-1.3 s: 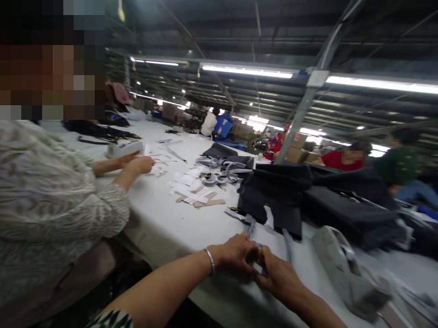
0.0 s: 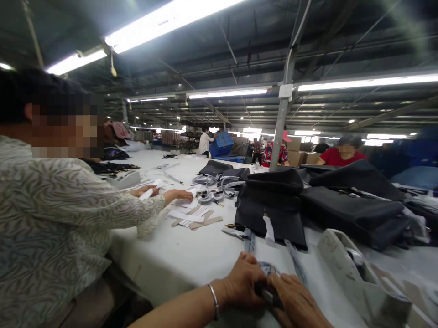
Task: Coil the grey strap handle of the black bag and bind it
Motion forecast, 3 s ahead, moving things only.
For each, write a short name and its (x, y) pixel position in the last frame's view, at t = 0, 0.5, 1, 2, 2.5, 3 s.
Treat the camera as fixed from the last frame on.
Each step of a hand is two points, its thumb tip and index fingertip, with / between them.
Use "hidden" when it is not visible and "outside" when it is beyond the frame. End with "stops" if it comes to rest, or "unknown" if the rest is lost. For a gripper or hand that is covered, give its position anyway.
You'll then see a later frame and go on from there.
grey strap handle: (269, 279) (268, 282) (266, 286) (274, 289) (276, 285) (276, 283)
left hand: (271, 308)/(263, 292) (263, 305)/(267, 284) (264, 309)/(267, 288) (261, 311)/(263, 293) (272, 316)/(268, 294) (263, 298)/(266, 294)

